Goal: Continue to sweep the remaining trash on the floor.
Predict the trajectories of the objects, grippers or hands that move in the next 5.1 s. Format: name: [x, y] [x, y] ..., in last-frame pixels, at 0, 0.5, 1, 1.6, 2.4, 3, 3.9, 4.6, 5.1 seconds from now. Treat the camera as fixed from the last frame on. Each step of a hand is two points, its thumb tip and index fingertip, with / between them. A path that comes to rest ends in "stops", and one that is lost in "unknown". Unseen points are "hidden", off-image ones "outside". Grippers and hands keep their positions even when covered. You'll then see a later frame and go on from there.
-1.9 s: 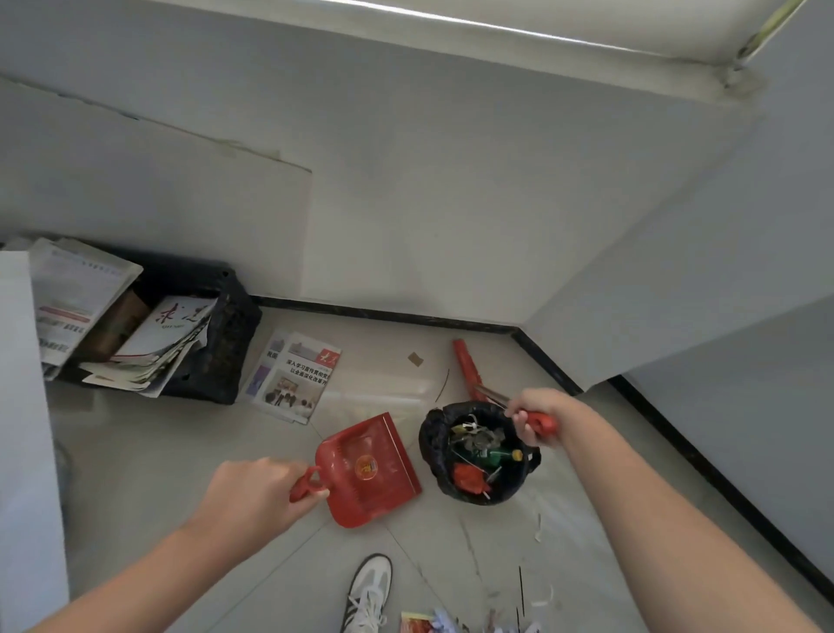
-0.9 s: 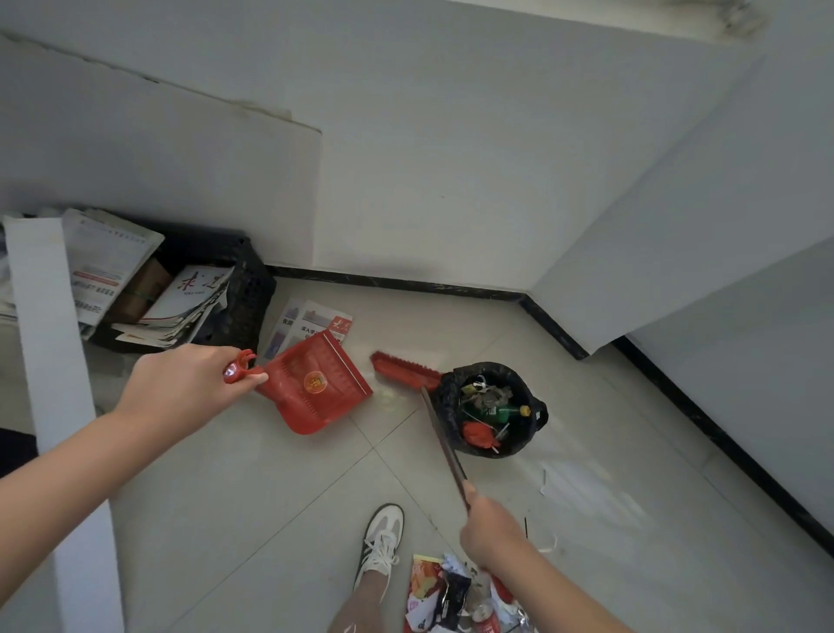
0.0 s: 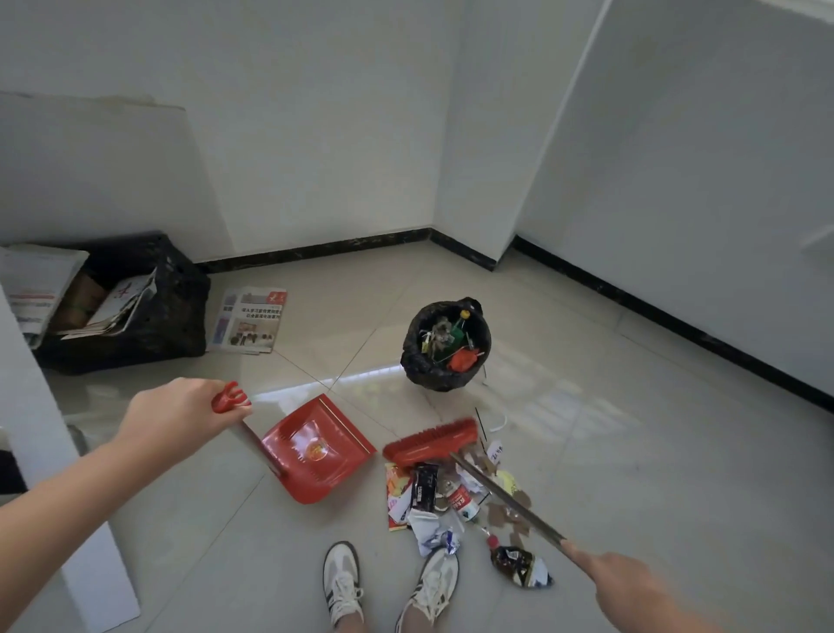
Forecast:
red long-handled dustpan: [314, 449] [378, 438] [421, 430] [368, 446] [292, 449] [317, 459] [370, 538] [380, 487] [374, 501]
red broom with metal handle: [446, 448] [548, 419] [552, 359] [483, 473] [572, 606] [478, 548] [405, 553] [494, 535] [459, 554]
red and yellow snack packet: [397, 493] [397, 493] [397, 493] [397, 493] [397, 493] [397, 493] hidden hidden [414, 533]
plastic bottle with red label: [460, 499] [460, 499] [460, 499] [460, 499] [460, 499] [460, 499] [387, 534] [413, 477] [431, 489]
crumpled brown and silver foil wrapper: [520, 565] [520, 565] [520, 565] [520, 565] [520, 565] [468, 587] hidden [476, 516] [476, 516]
paper and cardboard scraps: [469, 506] [469, 506] [469, 506] [453, 519] [425, 530] [413, 535] [378, 569] [398, 509] [400, 519]
left hand: [256, 401]/[222, 413] [344, 396]/[317, 394] [360, 418]/[335, 420] [302, 413]/[271, 418] [275, 425]/[260, 406] [306, 454]/[291, 434] [384, 500]/[360, 484] [340, 496]/[321, 482] [341, 507]/[312, 496]
right hand: [604, 580]/[552, 535] [698, 617]/[653, 558] [585, 453]/[571, 439] outside/[553, 604] outside outside outside outside outside

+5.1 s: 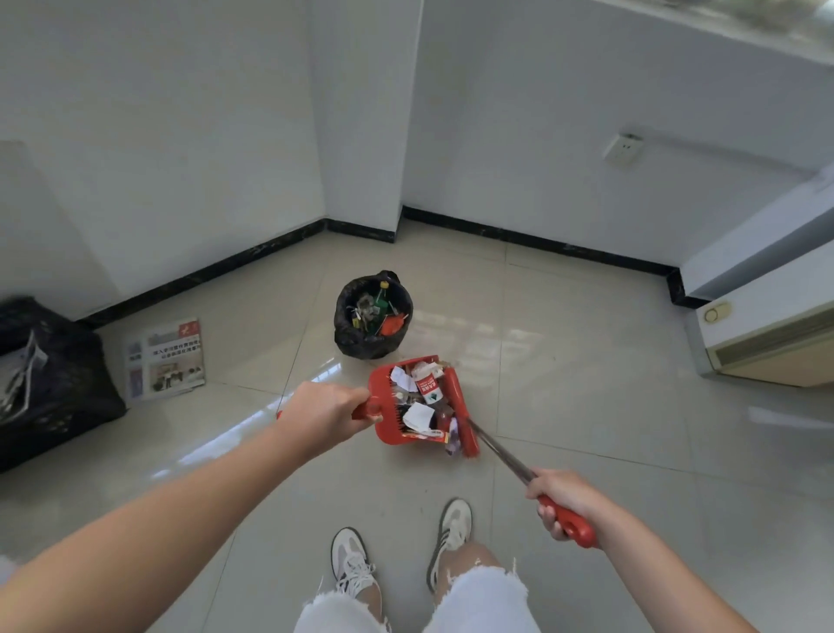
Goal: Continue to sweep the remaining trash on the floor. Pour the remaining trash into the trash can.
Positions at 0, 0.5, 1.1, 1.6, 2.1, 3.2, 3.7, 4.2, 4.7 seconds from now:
red long-handled dustpan: [395, 402] [444, 378] [463, 308] [443, 298] [422, 285] [402, 289] [417, 285] [416, 283] [442, 279]
red broom with metal handle: [467, 418] [535, 390] [522, 363] [471, 372] [466, 366] [449, 394] [449, 393] [451, 385] [455, 381]
red and yellow snack packet: [424, 436] [463, 417] hidden hidden hidden hidden [372, 308] stops
plastic bottle with red label: [429, 388] [463, 365] [432, 279] [395, 285] [373, 284] [358, 303] hidden hidden hidden
paper and cardboard scraps: [418, 407] [470, 380] [457, 296] [428, 290] [399, 288] [376, 304] [457, 435] stops
left hand: [371, 418]/[345, 419] [392, 365]/[367, 365] [284, 308]/[274, 335] [256, 323]/[253, 352] [212, 391]/[207, 418] [279, 468]/[280, 485] [284, 495]/[287, 515] [279, 503]/[277, 525] [246, 503]/[242, 537]
right hand: [535, 500]/[520, 483] [605, 454]/[597, 438] [601, 416]/[594, 406] [567, 407]/[547, 391] [557, 401]/[538, 388] [544, 429]/[528, 410] [542, 425]/[528, 406] [544, 417]/[530, 398] [551, 412]/[538, 394]

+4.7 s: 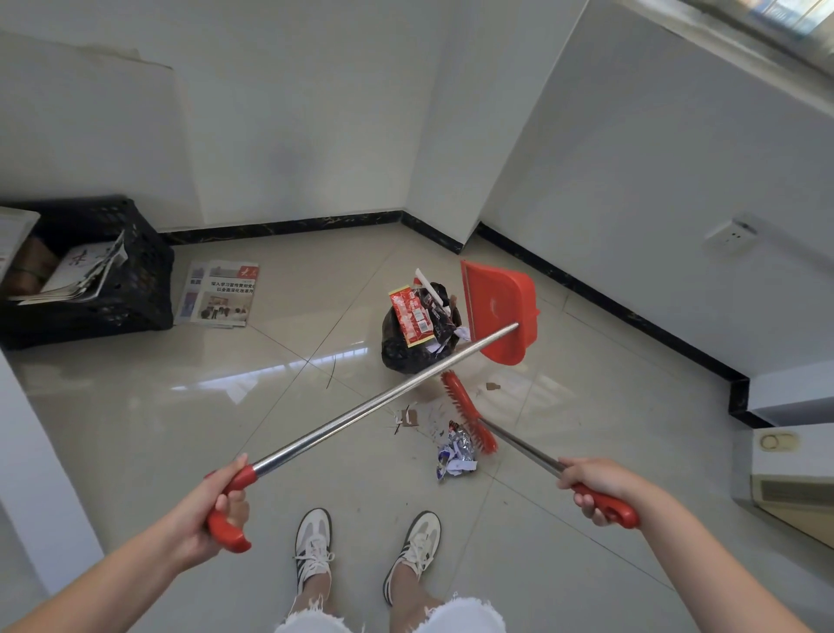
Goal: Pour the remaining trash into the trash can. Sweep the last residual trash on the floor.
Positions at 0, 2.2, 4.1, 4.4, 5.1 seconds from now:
red long-handled dustpan: [499, 313] [383, 404] hidden [332, 416] [399, 411]
red broom with metal handle: [477, 416] [518, 367] [423, 446] [459, 419] [510, 366]
paper and cardboard scraps: [456, 461] [456, 461] [426, 496] [454, 499] [454, 499]
left hand: [246, 458]/[232, 490] [254, 377]/[250, 354] unknown
right hand: [565, 486]/[557, 461] [586, 461]/[570, 439] [548, 574]/[519, 535] [598, 589]/[574, 553] [540, 483]/[531, 452]

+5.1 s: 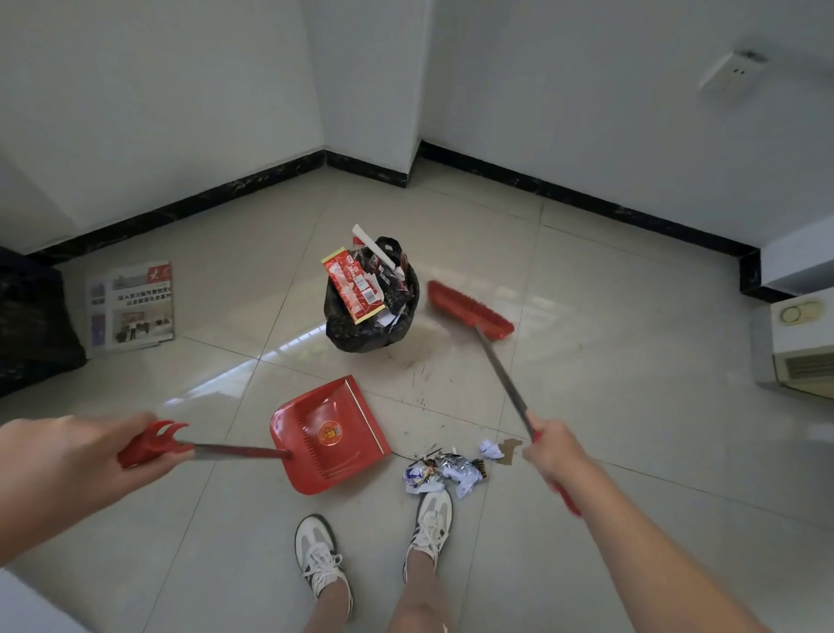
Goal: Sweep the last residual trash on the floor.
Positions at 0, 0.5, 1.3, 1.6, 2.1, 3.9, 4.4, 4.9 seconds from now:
red long-handled dustpan: [327, 435] [308, 428] [305, 459] [306, 464] [289, 480] hidden outside outside
red broom with metal handle: [476, 322] [436, 438] [545, 540] [451, 514] [296, 506] outside outside outside
crumpled brown and silver foil wrapper: [443, 469] [443, 469] [443, 469] [421, 478] [311, 494] outside outside outside
paper and cardboard scraps: [459, 472] [459, 472] [459, 472] [420, 487] [333, 547] hidden outside outside
left hand: [173, 453]/[153, 439] [211, 441]/[161, 435] [253, 459]/[218, 446] [241, 484]/[223, 458] [208, 505]/[186, 474] unknown
right hand: [541, 468]/[523, 426] outside/[545, 595] outside outside outside outside outside outside

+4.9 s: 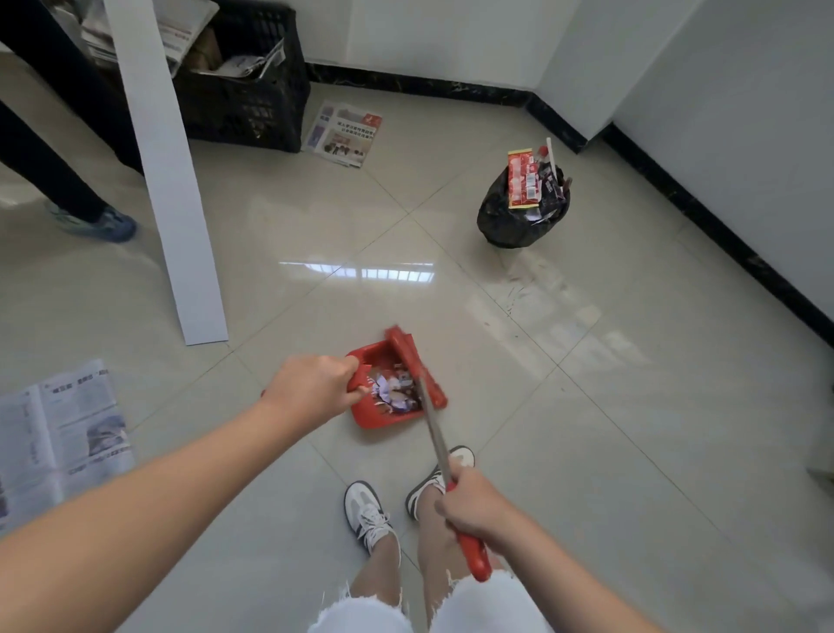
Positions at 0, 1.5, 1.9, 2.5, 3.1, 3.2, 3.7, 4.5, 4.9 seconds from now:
red long-handled dustpan: [383, 386] [402, 327] [422, 311] [416, 316] [395, 329] [382, 336] [364, 359] [383, 375] [564, 307]
red broom with metal handle: [420, 376] hidden [545, 339] [566, 362] [487, 350] [516, 340] [486, 341] [520, 375] [670, 389]
crumpled brown and silver foil wrapper: [401, 389] [409, 331] [420, 319] [424, 322] [412, 331] [404, 340] [385, 361] [392, 368] [528, 311]
paper and cardboard scraps: [387, 392] [404, 335] [415, 323] [411, 330] [392, 341] [378, 347] [363, 368] [376, 386] [538, 325]
left hand: [354, 407]/[330, 394] [292, 333]/[280, 325] [379, 276]/[349, 277] [396, 285]/[368, 288] [355, 296]/[326, 294] [326, 301]/[291, 298] [307, 355]/[282, 343] [343, 349]/[331, 339] [460, 287]/[447, 276]

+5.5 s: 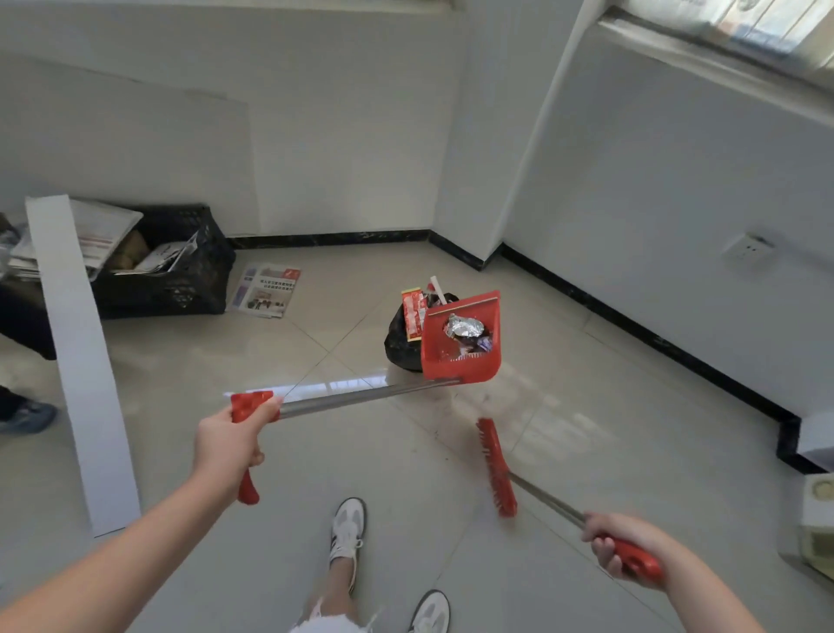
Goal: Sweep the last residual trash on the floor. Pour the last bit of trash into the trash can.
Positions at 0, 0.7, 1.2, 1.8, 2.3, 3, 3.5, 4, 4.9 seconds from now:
red long-handled dustpan: [460, 339] [415, 287] [412, 287] [414, 283] [428, 245] [398, 344] [295, 327] [276, 236] [365, 209]
red broom with metal handle: [504, 471] [437, 369] [417, 387] [431, 403] [434, 399] [472, 408] [366, 334] [331, 240] [416, 194]
paper and cardboard scraps: [469, 345] [425, 319] [437, 316] [437, 316] [437, 316] [437, 316] [437, 316] [437, 316] hidden
left hand: [279, 399]/[274, 411] [271, 396]/[268, 411] [293, 429]/[300, 437] [332, 461]/[338, 463] [333, 428]/[330, 445] [97, 341]/[111, 340] [255, 303]/[234, 307] [250, 238]/[237, 240] [356, 204]/[348, 201]
right hand: [590, 543]/[583, 526] [508, 420]/[505, 406] [499, 434]/[497, 420] [516, 450]/[512, 433] [518, 456]/[514, 435] [526, 462]/[528, 452] [425, 384]/[427, 376] [379, 272]/[382, 268] [421, 227]/[418, 230]

